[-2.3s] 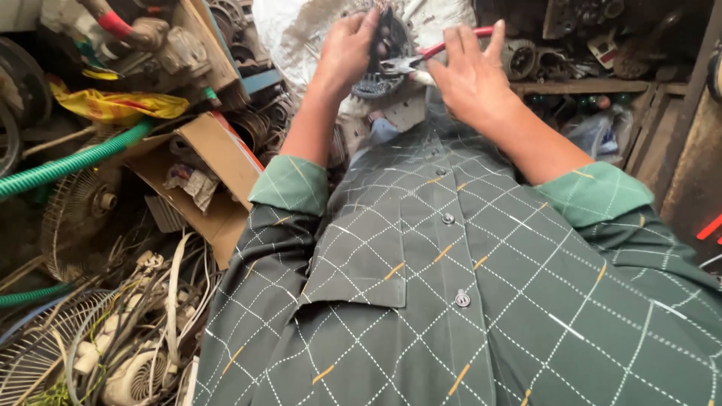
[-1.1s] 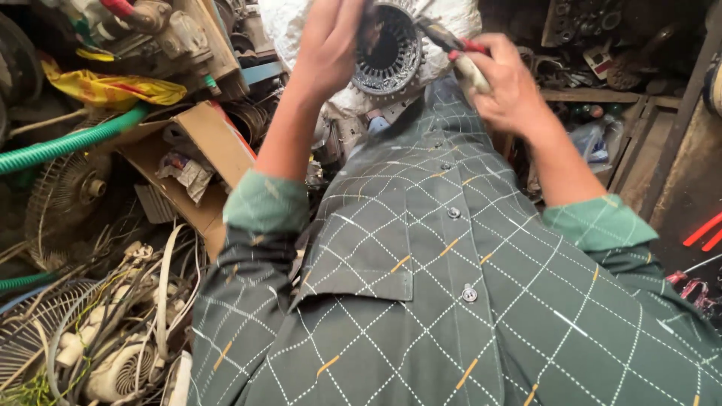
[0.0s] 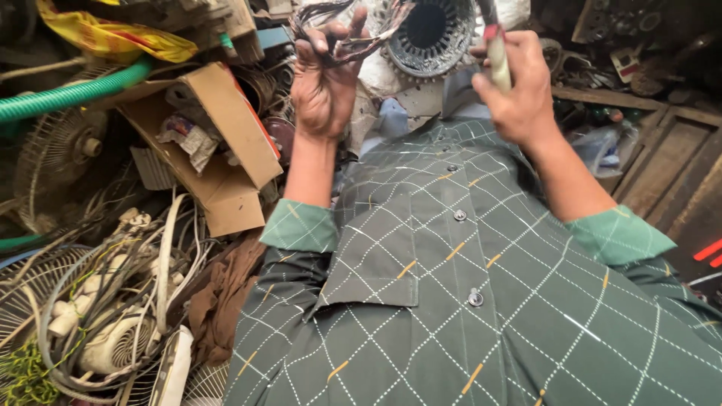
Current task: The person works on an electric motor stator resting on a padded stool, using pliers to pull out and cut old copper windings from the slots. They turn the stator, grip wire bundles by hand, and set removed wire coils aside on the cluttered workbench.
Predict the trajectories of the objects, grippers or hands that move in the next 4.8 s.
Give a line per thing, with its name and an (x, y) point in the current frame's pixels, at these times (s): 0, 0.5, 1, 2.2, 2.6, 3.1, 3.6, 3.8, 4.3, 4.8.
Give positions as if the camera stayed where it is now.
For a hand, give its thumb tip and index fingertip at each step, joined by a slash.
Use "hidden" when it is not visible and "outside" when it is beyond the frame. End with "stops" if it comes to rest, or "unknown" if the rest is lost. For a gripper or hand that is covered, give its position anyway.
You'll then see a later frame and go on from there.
red and white handled pliers: (493, 39) (449, 68) (430, 80) hidden hidden hidden hidden (520, 92) stops
bundle of old copper windings: (322, 39) (343, 71) (338, 71) (319, 81) (329, 78) (331, 64) (304, 46) (265, 28) (269, 20) (239, 12)
left hand: (305, 47)/(325, 55) (333, 69)/(352, 72) (309, 67)/(345, 73) (277, 74)/(322, 96) (288, 75)/(336, 93) (289, 49)/(330, 70) (262, 28)/(304, 56) (220, 24)/(276, 35) outside/(263, 26) (191, 7)/(248, 22)
right hand: (478, 78)/(481, 57) (457, 92)/(451, 68) (453, 100)/(442, 78) (455, 41)/(460, 13) (415, 86)/(410, 73) (427, 17)/(422, 21) (421, 49)/(418, 26) (407, 61)/(397, 46) (410, 53)/(403, 45) (432, 20)/(417, 4)

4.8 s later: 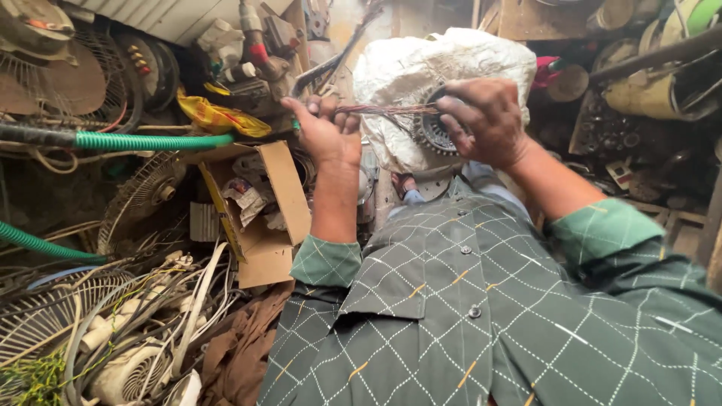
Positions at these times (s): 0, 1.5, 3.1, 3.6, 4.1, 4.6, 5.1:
bundle of old copper windings: (311, 104) (350, 94) (356, 101) (382, 115) (368, 115) (396, 134) (393, 152)
left hand: (281, 99)/(316, 110) (316, 80)/(343, 107) (328, 83)/(349, 107) (362, 92)/(375, 116) (346, 104)/(363, 131) (387, 148)/(387, 160) (378, 163)/(388, 154)
right hand: (443, 113)/(432, 102) (408, 149)/(405, 142) (438, 97)/(453, 95) (424, 85)/(424, 77) (505, 59)/(517, 68) (441, 99)/(442, 92) (423, 135)/(424, 132)

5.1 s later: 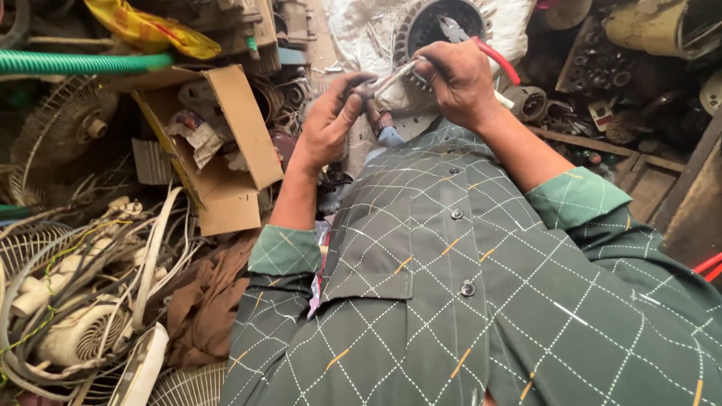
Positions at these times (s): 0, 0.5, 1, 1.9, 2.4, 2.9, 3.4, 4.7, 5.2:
red and white handled pliers: (476, 47) (476, 47) (476, 47) (476, 47) (476, 47) (476, 47) (476, 47) (466, 67) (486, 89)
bundle of old copper windings: (378, 86) (386, 93) (394, 103) (397, 96) (369, 80) (371, 83) (377, 84) (323, 90) (340, 92)
left hand: (361, 100)/(372, 88) (377, 106)/(390, 89) (385, 99)/(395, 86) (381, 110)/(390, 94) (379, 98)/(377, 94) (376, 89)/(371, 94) (378, 95)/(375, 97) (332, 97)/(328, 110) (352, 95)/(348, 109)
right hand: (415, 66)/(416, 62) (404, 90)/(392, 85) (406, 117)/(405, 113) (430, 90)/(428, 80) (411, 94)/(413, 66) (407, 101)/(419, 89) (415, 73)/(407, 77) (470, 97)/(479, 62) (503, 130)/(467, 103)

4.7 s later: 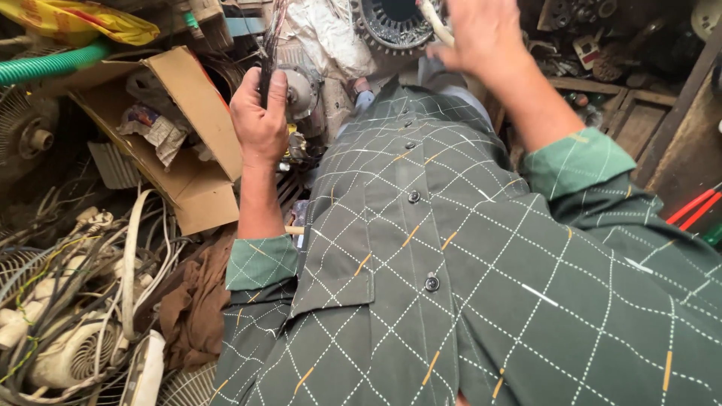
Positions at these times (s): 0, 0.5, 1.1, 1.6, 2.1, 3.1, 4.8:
red and white handled pliers: (432, 16) (442, 41) (405, 9) (420, 35) (453, 32) (404, 50) outside
finned motor stator: (398, 16) (398, 16) (398, 16) (398, 16) (398, 16) (398, 16) outside
bundle of old copper windings: (269, 65) (289, 65) (317, 102) (319, 95) (314, 54) (300, 45) (320, 19)
left hand: (279, 73)/(279, 87) (302, 67)/(301, 83) (328, 106)/(324, 125) (330, 99)/(328, 115) (354, 57)/(334, 54) (344, 61)/(324, 51) outside/(331, 14)
right hand: (438, 51)/(444, 9) (475, 87)/(434, 59) (440, 27)/(399, 18) (468, 72)/(426, 47) (527, 81)/(462, 31) (446, 122)/(420, 83) (426, 12)/(443, 16)

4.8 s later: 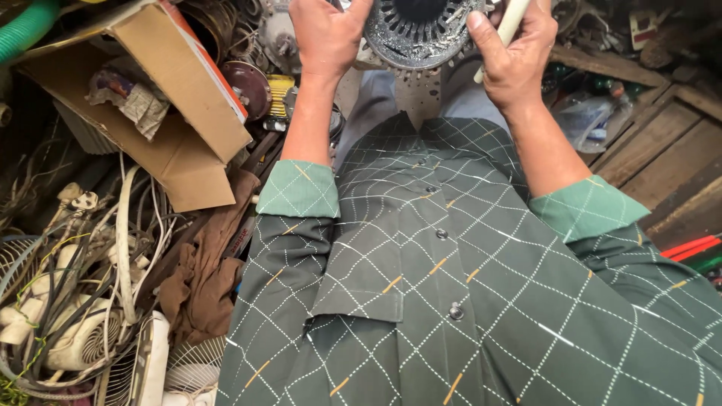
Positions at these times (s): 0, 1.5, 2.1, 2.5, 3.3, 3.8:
red and white handled pliers: (510, 23) (477, 29) (462, 41) (516, 43) (465, 22) (458, 21)
finned motor stator: (417, 20) hidden hidden hidden outside (376, 8)
bundle of old copper windings: (336, 5) hidden hidden hidden outside outside
right hand: (473, 17)/(493, 21) (452, 39)/(469, 17) (456, 77)/(457, 48) (481, 80)/(498, 52) (437, 35)/(449, 23) (438, 21)/(455, 6)

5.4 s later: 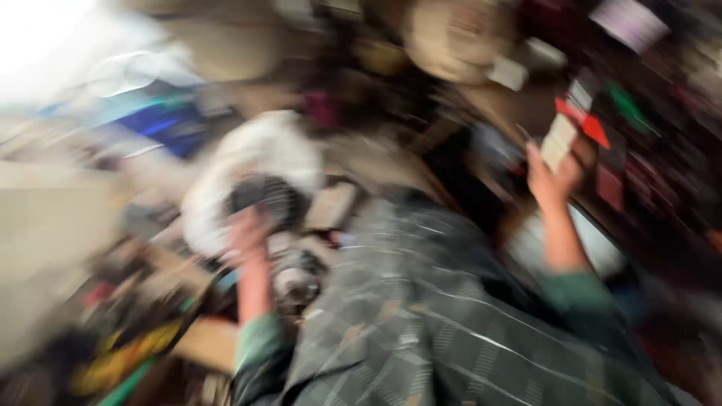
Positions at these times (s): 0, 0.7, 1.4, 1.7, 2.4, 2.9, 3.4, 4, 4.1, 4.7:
red and white handled pliers: (566, 124) (718, 72) (548, 125) (528, 155) (528, 155) (528, 155) hidden hidden hidden hidden
bundle of old copper windings: hidden (233, 253) (241, 249) (266, 213) (276, 235) (240, 255) (228, 261) (221, 255) (214, 262) (231, 254)
left hand: (261, 212)/(255, 213) (241, 255)/(248, 264) (256, 248)/(260, 253) (278, 239)/(270, 232) (277, 252)/(283, 250) (232, 258)/(255, 266) (221, 264)/(241, 271) (217, 260)/(220, 265) (212, 262)/(213, 268) (231, 261)/(227, 267)
right hand: (533, 150)/(536, 146) (660, 96)/(673, 92) (519, 147)/(537, 132) (373, 165)/(371, 154) (268, 218)/(264, 218) (254, 225)/(250, 223) (262, 224)/(268, 214) (242, 217)/(246, 216) (261, 215)/(263, 211) (247, 212)/(244, 207)

